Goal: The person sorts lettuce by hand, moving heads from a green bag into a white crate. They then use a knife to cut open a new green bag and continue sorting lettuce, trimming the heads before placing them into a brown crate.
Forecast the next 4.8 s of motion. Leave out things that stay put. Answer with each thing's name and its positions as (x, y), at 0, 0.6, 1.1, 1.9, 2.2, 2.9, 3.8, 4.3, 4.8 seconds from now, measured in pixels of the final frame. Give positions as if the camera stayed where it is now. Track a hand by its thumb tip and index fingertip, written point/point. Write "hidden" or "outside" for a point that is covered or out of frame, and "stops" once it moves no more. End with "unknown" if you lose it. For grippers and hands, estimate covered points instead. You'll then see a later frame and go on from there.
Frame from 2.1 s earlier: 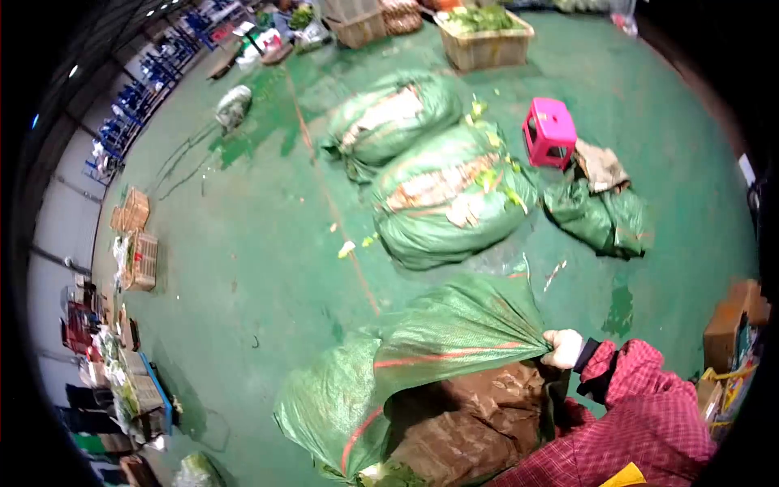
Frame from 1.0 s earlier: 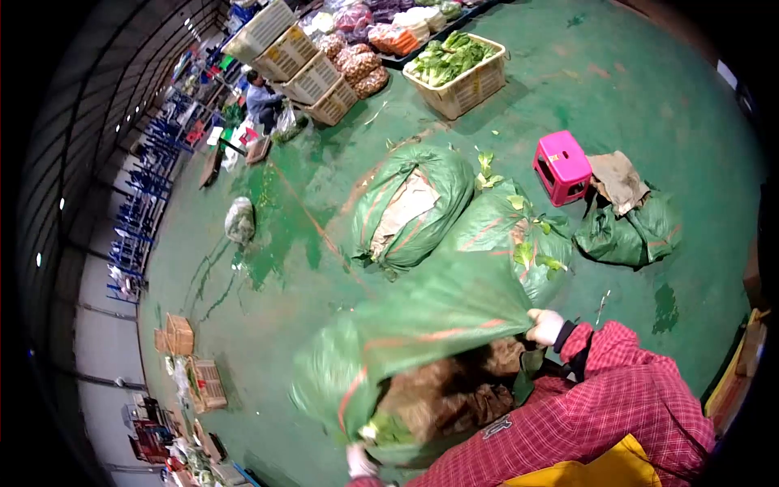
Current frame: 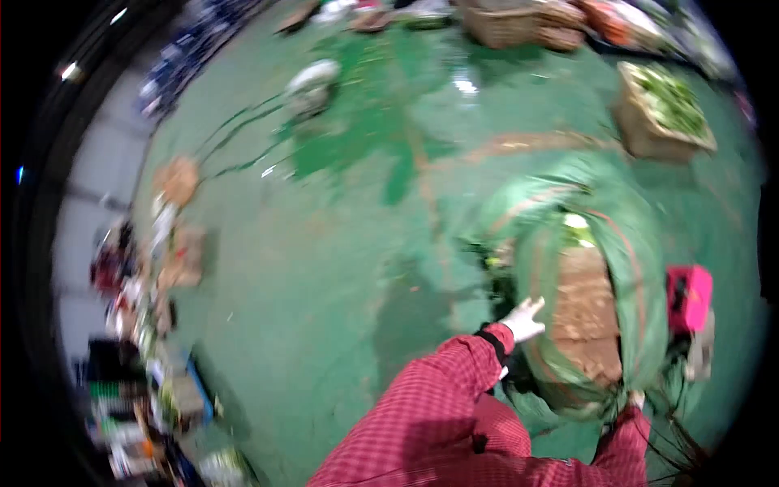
green woven sack of lettuce: (584, 298) (585, 236) stops
left hand: (539, 330)/(537, 301) (339, 477)/(340, 475) (266, 422)/(267, 421) (194, 338)/(198, 338) (185, 305)/(188, 308) (157, 227)/(160, 229) (149, 223)/(151, 225) (153, 207)/(155, 207) (157, 189)/(157, 187)
right hand: (628, 387)/(628, 384) (514, 405)/(517, 398) (385, 315)/(388, 311) (206, 205)/(209, 203) (190, 207)/(194, 205) (181, 158)/(184, 157) (167, 182)/(170, 181) (171, 199)/(173, 197) (164, 187)/(166, 186)

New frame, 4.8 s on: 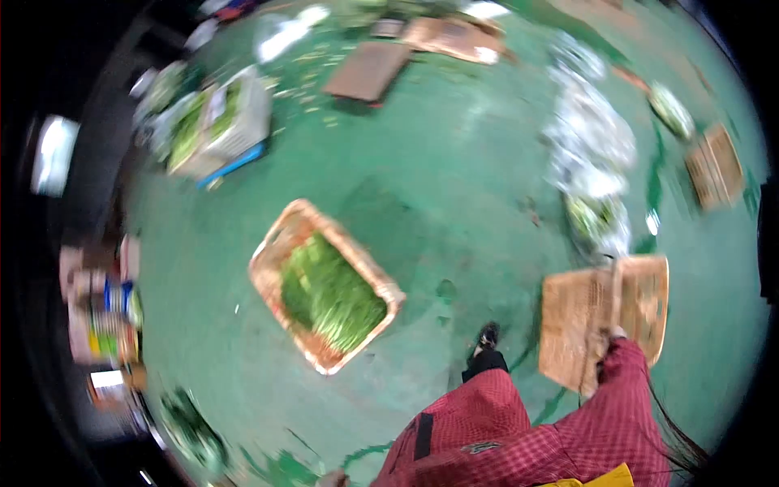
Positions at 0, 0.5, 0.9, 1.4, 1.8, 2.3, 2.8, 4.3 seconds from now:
brown plastic crate: (602, 323) (379, 332) (146, 436) (153, 397) (134, 398) (120, 385) (120, 369) (119, 385)
left hand: (346, 460)/(349, 464) outside outside outside outside (183, 462)/(187, 463) (195, 459)/(197, 459) (147, 436)/(149, 438)
right hand: (599, 328)/(599, 329) outside (106, 436)/(100, 419) (103, 356)/(101, 351) (106, 376)/(105, 372) (99, 367)/(101, 366) (102, 354)/(104, 352) (107, 376)/(109, 376)

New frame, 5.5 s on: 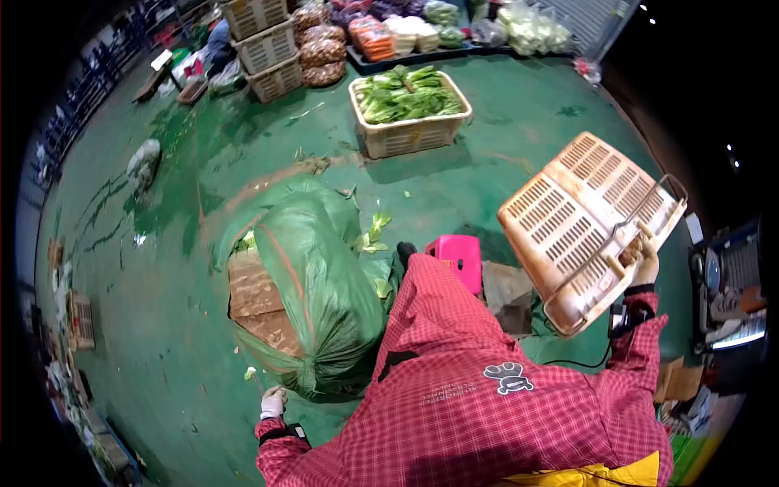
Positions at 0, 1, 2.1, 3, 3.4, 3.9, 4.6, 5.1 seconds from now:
brown plastic crate: (590, 231) (443, 174) (423, 184) stops
knife with wooden handle: (407, 83) (407, 83) (413, 88) (301, 155) (263, 203) (249, 202) (283, 188) (301, 187)
left hand: (279, 388)/(279, 384) (306, 243)/(301, 247) (309, 249)/(287, 258) (325, 269)/(299, 276) (337, 287)/(307, 301) (334, 285)/(312, 300) (340, 295)/(319, 303) (337, 300)/(327, 309)
right hand: (643, 242)/(639, 240) (379, 166)/(382, 169) (411, 97)/(416, 92) (310, 166)/(305, 168) (275, 209)/(271, 210) (280, 199)/(274, 201) (305, 197)/(302, 194) (319, 193)/(316, 191)

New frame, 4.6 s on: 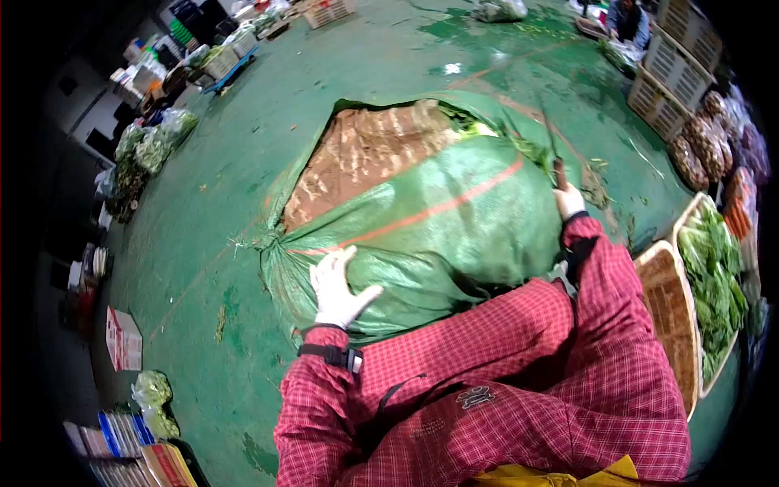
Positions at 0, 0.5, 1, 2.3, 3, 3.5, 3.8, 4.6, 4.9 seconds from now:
green woven sack of lettuce: (408, 219) (415, 225) (417, 218) (392, 239) (373, 241) (374, 247) (391, 247) (432, 236) (438, 228)
knife with wooden handle: (554, 152) (566, 183) (561, 70) (226, 255) (226, 277) (240, 299) (264, 141) (566, 128) (559, 147)
left hand: (377, 288)/(351, 250) (363, 284)/(343, 267) (371, 316)/(353, 320) (237, 266)/(248, 272) (211, 292)/(222, 299) (221, 353)/(232, 357) (278, 375)/(282, 387) (531, 180)/(505, 168) (567, 180)/(550, 181)
right hand: (552, 191)/(555, 187) (565, 216)/(567, 210) (584, 128)/(570, 131) (265, 246)/(269, 231) (265, 273)/(266, 259) (268, 289)/(267, 279) (328, 186)/(324, 162) (582, 171)/(582, 164) (584, 170)/(578, 166)

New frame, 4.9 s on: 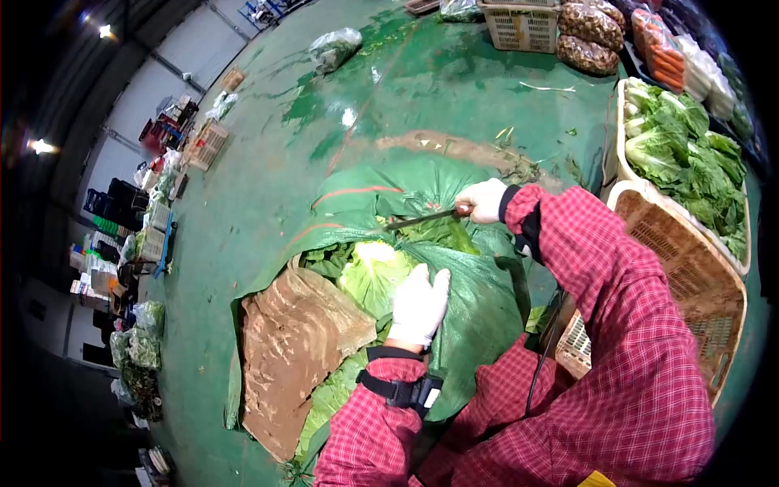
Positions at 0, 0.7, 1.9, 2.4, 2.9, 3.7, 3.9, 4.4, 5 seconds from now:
green woven sack of lettuce: (383, 341) (371, 325) (422, 335) (424, 366) (381, 382) (377, 385) (369, 388) (361, 393) (341, 408)
knife with wooden handle: (426, 218) (444, 229) (666, 153) (692, 167) stops
lettuce head: hidden hidden (535, 305) (535, 305) (514, 325) (354, 366) (296, 443) (334, 433) (334, 447)
left hand: (446, 271)/(430, 280) (503, 309)/(489, 313) (547, 384)/(541, 378) (546, 387)/(546, 377) (530, 408)/(527, 383) outside/(446, 476) outside/(441, 476) outside (287, 414)/(274, 396)
right hand: (472, 215)/(464, 213) (470, 220)/(464, 215) (662, 209)/(668, 200) (625, 185)/(617, 162) (539, 328)/(514, 309) (388, 380)/(338, 370) (347, 454)/(295, 459) (406, 457)/(352, 460) (379, 471)/(324, 444)

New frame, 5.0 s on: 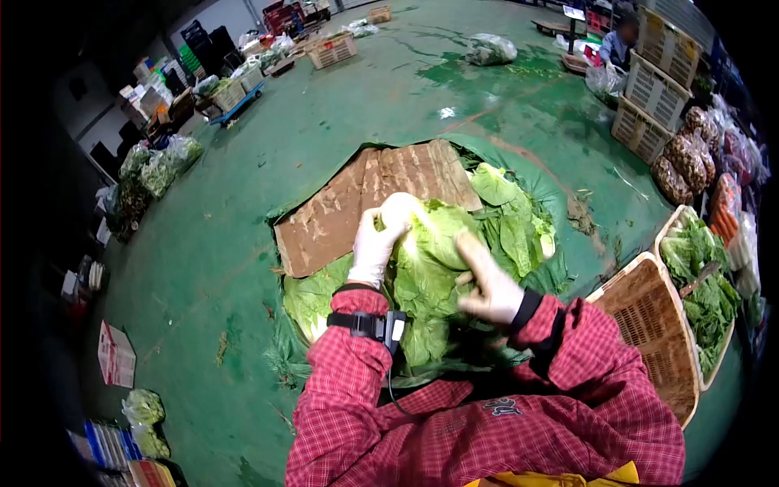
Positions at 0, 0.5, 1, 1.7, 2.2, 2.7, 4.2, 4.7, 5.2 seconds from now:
lettuce head: (428, 268) (413, 244) (452, 295) (478, 351) (444, 331) (423, 373) (580, 355) (598, 337) hidden
lettuce head: (507, 250) (507, 250) (507, 250) (507, 250) (507, 250) (507, 250) (507, 250) (413, 272) (415, 291)
left hand: (404, 224)/(389, 211) (431, 272)/(373, 230) (463, 347)/(404, 262) (431, 293)/(440, 285) (415, 341)/(401, 297) (405, 357)/(423, 329) (397, 285)/(399, 271) (448, 296)/(427, 262) (377, 310)/(379, 302)
right hand: (463, 301)/(458, 239) (468, 241)/(442, 199) (472, 339)/(460, 223) (522, 347)/(438, 284) (467, 344)/(433, 255) (434, 286)/(430, 279) (587, 366)/(597, 337) (620, 263)/(623, 240) (451, 306)/(418, 274)

